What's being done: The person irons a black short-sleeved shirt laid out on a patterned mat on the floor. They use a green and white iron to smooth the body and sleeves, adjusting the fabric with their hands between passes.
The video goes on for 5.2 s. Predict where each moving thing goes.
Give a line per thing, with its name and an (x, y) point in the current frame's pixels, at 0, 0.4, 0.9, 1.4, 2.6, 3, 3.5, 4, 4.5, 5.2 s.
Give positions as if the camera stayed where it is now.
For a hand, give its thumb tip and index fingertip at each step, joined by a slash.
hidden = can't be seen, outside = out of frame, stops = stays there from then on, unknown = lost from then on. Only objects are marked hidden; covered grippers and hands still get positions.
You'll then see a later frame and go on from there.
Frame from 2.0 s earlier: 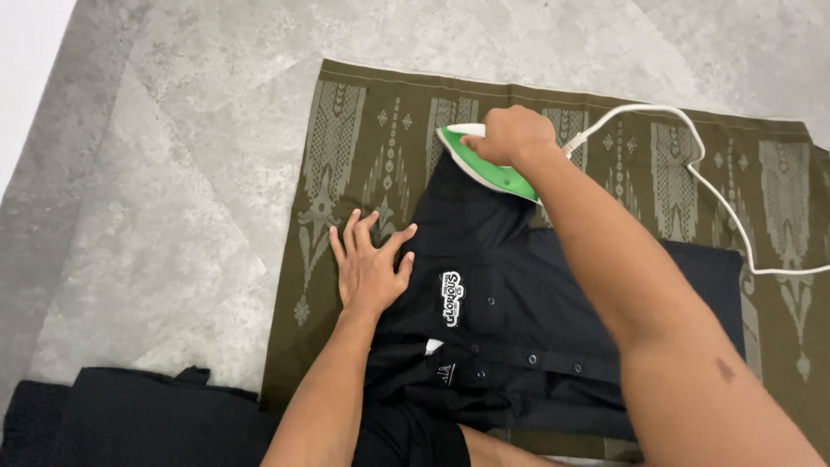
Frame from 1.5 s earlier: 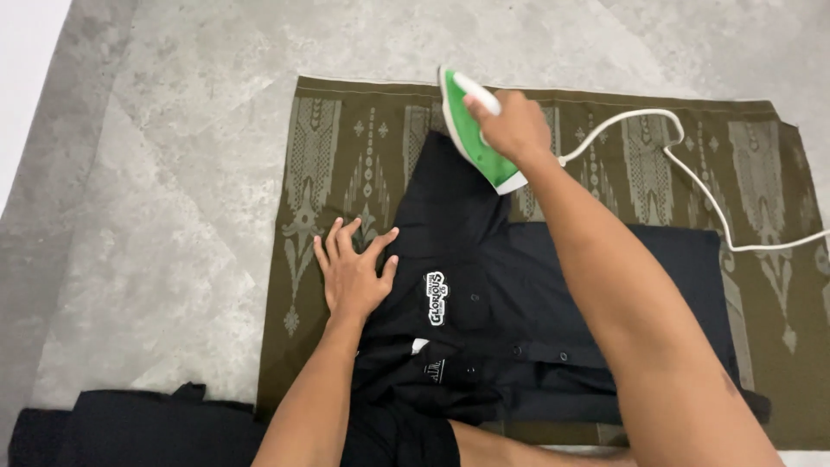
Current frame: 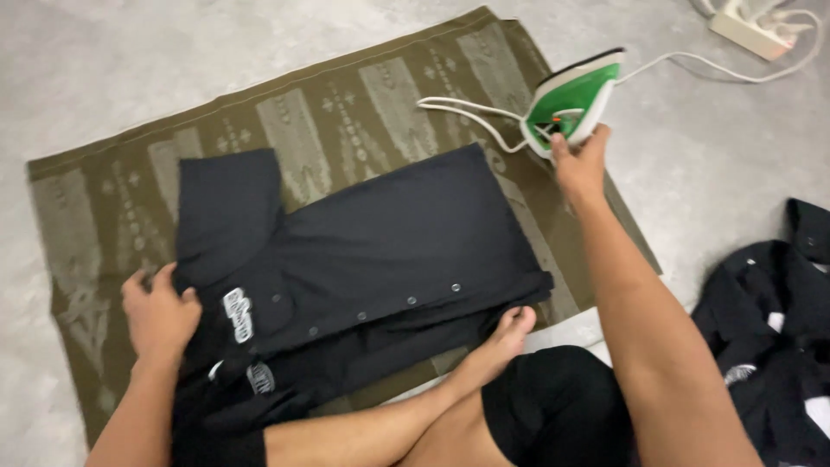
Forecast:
black short-sleeved shirt with white patches: (357, 285) (362, 277) (376, 280) (353, 249) (331, 226) (325, 228) (324, 231) (317, 238) (327, 235) (337, 223)
left hand: (188, 292)/(171, 267) (197, 268)/(175, 263) (190, 220)/(182, 221) (130, 155)/(126, 160) (220, 305)/(189, 270) (240, 377)/(220, 350) (262, 426)/(256, 383) (209, 386)/(201, 394) (205, 354)/(180, 329) (161, 261)/(140, 255)
right hand: (558, 137)/(580, 133) (486, 189)/(488, 177) (457, 163)/(452, 150) (438, 78)/(436, 73) (426, 262)/(408, 206) (430, 335)/(415, 306) (321, 393)/(285, 367) (313, 416)/(299, 406) (327, 344)/(314, 323) (442, 163)/(442, 142)

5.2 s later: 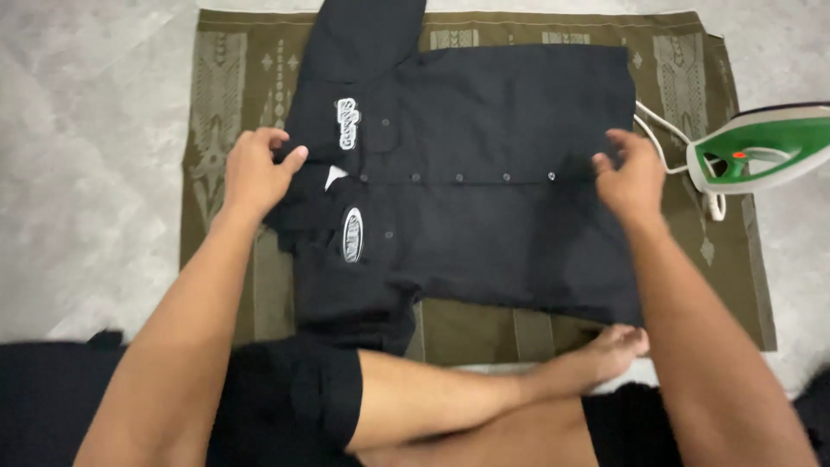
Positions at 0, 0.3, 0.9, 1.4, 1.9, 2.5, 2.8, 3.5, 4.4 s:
black short-sleeved shirt with white patches: (460, 179) (461, 189) (455, 147) (455, 144) (455, 144) (455, 144) (457, 138) (459, 131) (448, 121)
left hand: (301, 152)/(283, 139) (313, 86)/(286, 77) outside (383, 275)/(394, 203) (311, 309)/(295, 257) (290, 217)/(267, 183) (287, 124)/(255, 98) (285, 64)/(272, 56) (318, 269)/(297, 251)
right hand: (600, 158)/(611, 137) (633, 88)/(677, 73) (654, 24)/(665, 13) (443, 261)/(426, 209) (412, 312)/(388, 280) (519, 215)/(517, 188) (613, 143)/(632, 122) (628, 92)/(651, 84) (414, 281)/(392, 259)

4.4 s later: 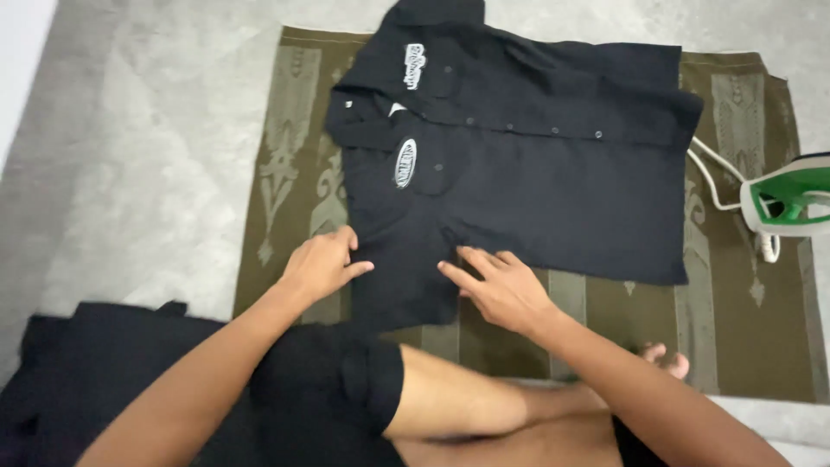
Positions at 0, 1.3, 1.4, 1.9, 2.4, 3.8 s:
black short-sleeved shirt with white patches: (508, 140) (505, 152) (508, 152) (516, 159) (510, 151) (509, 152)
left hand: (367, 269)/(349, 250) (399, 311)/(393, 286) (394, 318)/(389, 290) (377, 320)/(375, 313) (391, 311)/(397, 309) (364, 274)/(346, 248)
right hand: (458, 290)/(440, 266) (432, 296)/(432, 290) (432, 294)/(433, 290) (445, 300)/(443, 293) (453, 296)/(449, 292) (466, 273)/(475, 274)

